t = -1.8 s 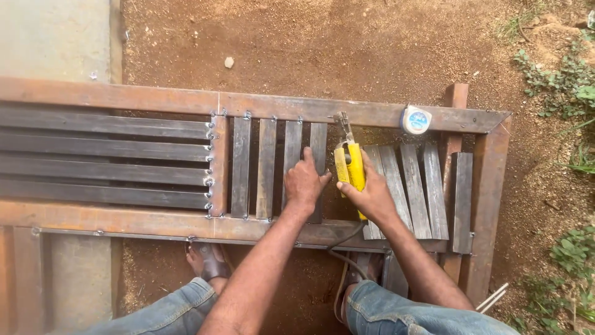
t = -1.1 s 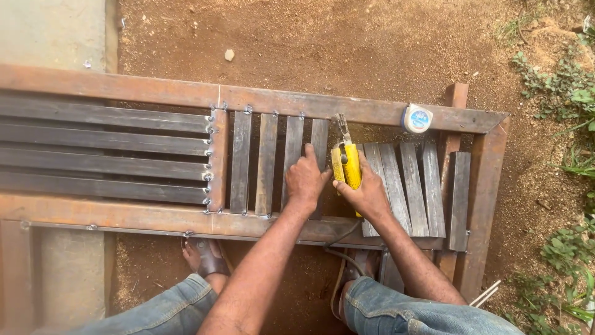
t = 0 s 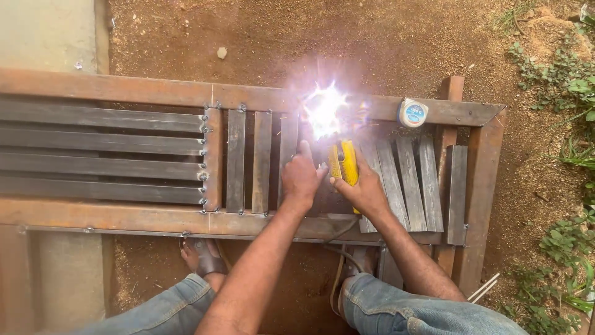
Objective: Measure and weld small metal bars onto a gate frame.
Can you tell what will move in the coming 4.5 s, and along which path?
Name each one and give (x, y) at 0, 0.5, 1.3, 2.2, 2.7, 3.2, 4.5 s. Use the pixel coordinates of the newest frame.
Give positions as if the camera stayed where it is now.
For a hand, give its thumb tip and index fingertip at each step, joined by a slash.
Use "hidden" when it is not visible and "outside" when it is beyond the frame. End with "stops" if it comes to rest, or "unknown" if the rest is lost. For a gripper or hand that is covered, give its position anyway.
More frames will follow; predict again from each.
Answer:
yellow welding electrode holder: (344, 163) (343, 162) (412, 194) (477, 316) (489, 320) hidden hidden
blue and white tape measure: (413, 113) (413, 113) (413, 113) (413, 113) (413, 113) (399, 109) (363, 201)
left hand: (327, 166)/(302, 145) (328, 168)/(302, 143) (327, 166)/(301, 142) (313, 168)/(303, 146) (279, 181)/(270, 166) (278, 183)/(273, 171) (308, 171)/(304, 136)
right hand: (334, 180)/(352, 144) (334, 182)/(350, 145) (406, 218)/(421, 181) (488, 308)/(483, 308) (523, 297)/(537, 298) (382, 130)/(386, 102) (364, 209)/(350, 195)

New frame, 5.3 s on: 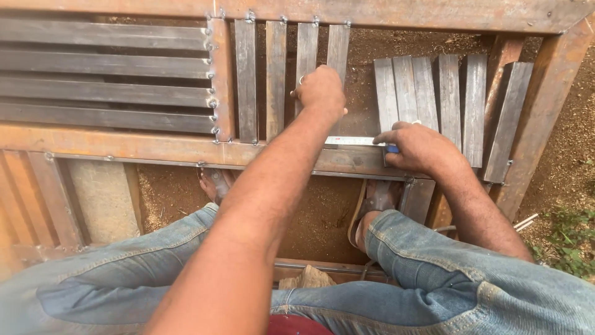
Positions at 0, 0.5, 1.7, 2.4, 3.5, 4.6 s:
blue and white tape measure: (393, 149) (396, 147) (396, 133) (397, 130) (317, 193) (317, 193)
left hand: (343, 110)/(322, 83) (338, 107)/(319, 90) (339, 103)/(325, 93) (340, 104)/(321, 92) (340, 107)/(318, 87) (334, 114)/(321, 100)
right hand: (391, 158)/(379, 142) (393, 157)/(381, 143) (394, 142)/(381, 137) (395, 140)/(381, 137) (512, 246)/(510, 244) (429, 222)/(432, 171)

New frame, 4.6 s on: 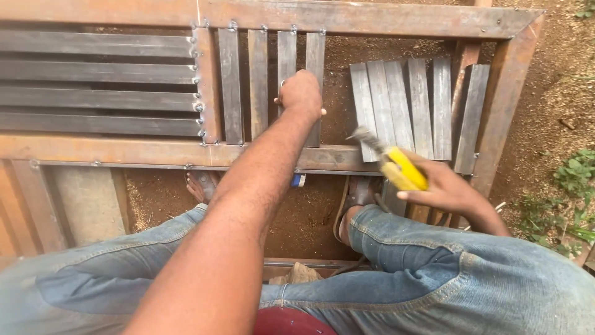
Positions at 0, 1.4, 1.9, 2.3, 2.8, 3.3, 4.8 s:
yellow welding electrode holder: (395, 165) (353, 164) (353, 164) (353, 164) (355, 171) (354, 164) (354, 171)
right hand: (404, 196)/(405, 152) (367, 198)/(360, 149) (366, 194)/(362, 149) (367, 195)/(362, 151) (367, 201)/(359, 157) (369, 198)/(363, 150) (367, 202)/(358, 156)

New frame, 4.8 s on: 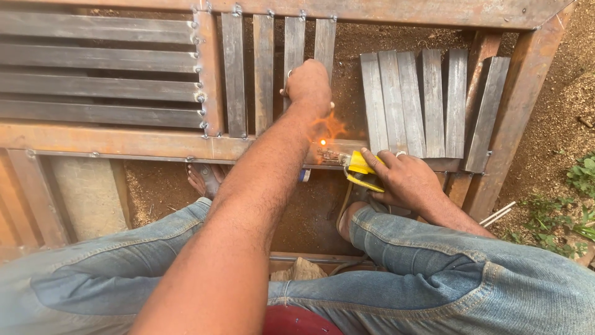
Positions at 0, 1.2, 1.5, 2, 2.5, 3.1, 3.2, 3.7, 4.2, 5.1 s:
yellow welding electrode holder: (360, 165) (357, 158) (358, 159) (354, 168) (357, 158) (361, 161) (361, 160) (366, 161) (530, 198) (512, 285)
left hand: (320, 93)/(313, 84) (317, 89)/(311, 84) (315, 90)/(310, 85) (315, 88)/(309, 84) (323, 100)/(308, 83) (315, 89)/(310, 85) (316, 93)/(310, 85) (318, 92)/(313, 85) (318, 93)/(313, 83) (284, 173)/(276, 146)
right hand: (372, 196)/(364, 149) (373, 194)/(369, 144) (372, 193)/(367, 143) (370, 200)/(357, 151) (373, 192)/(366, 142) (374, 194)/(367, 145) (374, 194)/(367, 145) (376, 197)/(374, 146) (492, 220)/(518, 180) (508, 281)/(513, 274)

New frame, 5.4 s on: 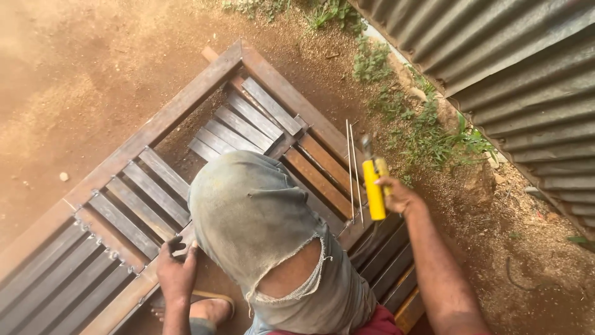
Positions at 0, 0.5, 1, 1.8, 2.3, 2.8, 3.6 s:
yellow welding electrode holder: (374, 181) (361, 175) (369, 173) (151, 206) (179, 225) (196, 244) (205, 238)
thin welding rod: (356, 173) (356, 173) (349, 170) (177, 258) (50, 322) outside outside
left hand: (193, 244)/(178, 237) (192, 242)/(177, 239) (184, 248)/(172, 245) (172, 246)/(154, 226) (157, 236)/(152, 230) (67, 287)/(50, 294) (69, 294)/(50, 299)
right hand: (376, 180)/(371, 173) (354, 170)/(351, 170) (373, 176)/(365, 165) (169, 224)/(157, 200) (195, 244)/(179, 221) (198, 262)/(195, 238) (198, 247)/(204, 236)

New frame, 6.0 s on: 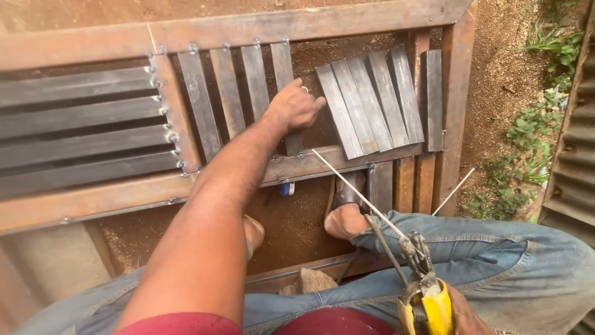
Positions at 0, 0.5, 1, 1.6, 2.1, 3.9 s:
yellow welding electrode holder: (428, 300) (432, 300) (413, 300) (406, 293) (439, 274) (424, 283)
thin welding rod: (363, 198) (370, 201) (345, 205) (339, 199) (370, 189) (367, 195)
left hand: (318, 108)/(306, 114) (313, 118)/(290, 118) (306, 113)/(283, 115) (308, 115)/(282, 114) (302, 116)/(283, 116) (282, 87)/(277, 90)
right hand: (434, 303)/(421, 287) (437, 301)/(426, 283) (415, 311)/(409, 287) (408, 310)/(409, 276) (425, 304)/(435, 273) (402, 313)/(421, 264)

